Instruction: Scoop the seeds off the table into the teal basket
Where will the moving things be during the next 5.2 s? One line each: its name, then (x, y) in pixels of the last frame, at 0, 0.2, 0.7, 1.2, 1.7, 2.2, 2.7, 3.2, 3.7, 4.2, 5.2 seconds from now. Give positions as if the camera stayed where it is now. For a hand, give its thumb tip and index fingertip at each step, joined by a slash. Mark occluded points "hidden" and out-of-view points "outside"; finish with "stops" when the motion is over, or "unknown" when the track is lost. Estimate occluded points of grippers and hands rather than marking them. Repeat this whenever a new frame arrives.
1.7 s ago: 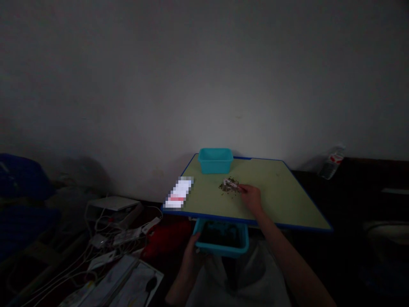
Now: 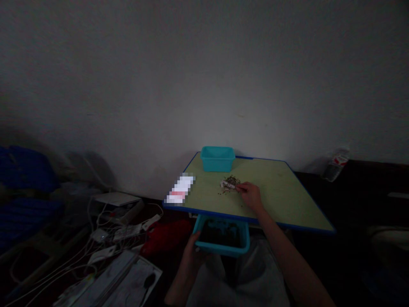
small clear brush with red handle: (230, 186) (230, 186) (235, 186) (234, 188) (231, 188) (228, 191) (230, 189) (251, 200) (235, 206) (232, 195) (244, 188)
right hand: (239, 188)/(235, 187) (239, 188)/(235, 187) (244, 189)/(240, 187) (242, 191)/(238, 189) (239, 191)/(236, 189) (236, 195)/(232, 192) (238, 194)/(234, 192) (261, 208)/(256, 205) (247, 212)/(241, 209) (241, 202)/(236, 198) (253, 196)/(249, 192)

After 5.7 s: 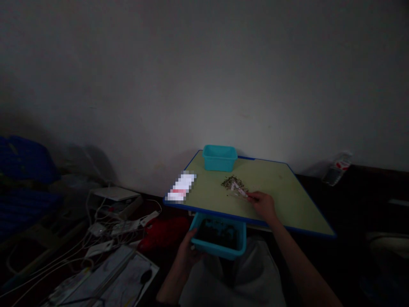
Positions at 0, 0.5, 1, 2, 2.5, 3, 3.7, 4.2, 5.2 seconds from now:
small clear brush with red handle: (240, 191) (234, 193) (227, 207) (248, 192) (246, 200) (238, 208) (237, 202) (230, 189) (237, 183)
right hand: (249, 197)/(245, 194) (242, 199)/(238, 195) (240, 212)/(234, 210) (257, 199)/(253, 195) (257, 208)/(252, 204) (249, 215)/(242, 213) (248, 211)/(243, 208) (240, 195)/(235, 191) (245, 189)/(242, 186)

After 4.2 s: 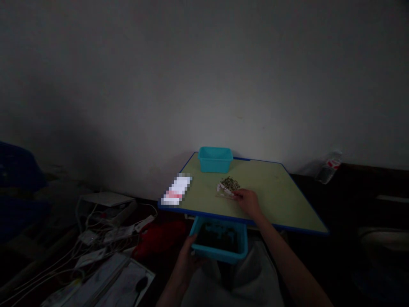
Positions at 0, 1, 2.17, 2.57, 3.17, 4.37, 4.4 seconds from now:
small clear brush with red handle: (226, 191) (233, 185) (253, 190) (255, 191) (250, 190) stops
right hand: (236, 196)/(232, 192) (241, 190)/(238, 187) (262, 198)/(259, 196) (263, 198)/(260, 196) (259, 197)/(256, 195) stops

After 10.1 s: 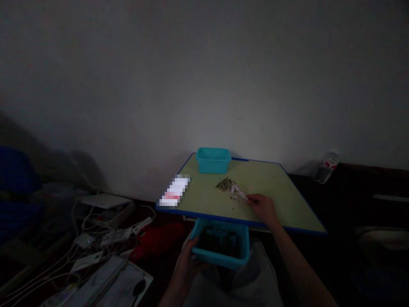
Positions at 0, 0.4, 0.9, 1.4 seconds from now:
small clear brush with red handle: (240, 194) (245, 196) (237, 207) (232, 199)
right hand: (249, 200)/(245, 197) (254, 205)/(250, 203) (248, 216)/(243, 214) (241, 209)/(237, 206)

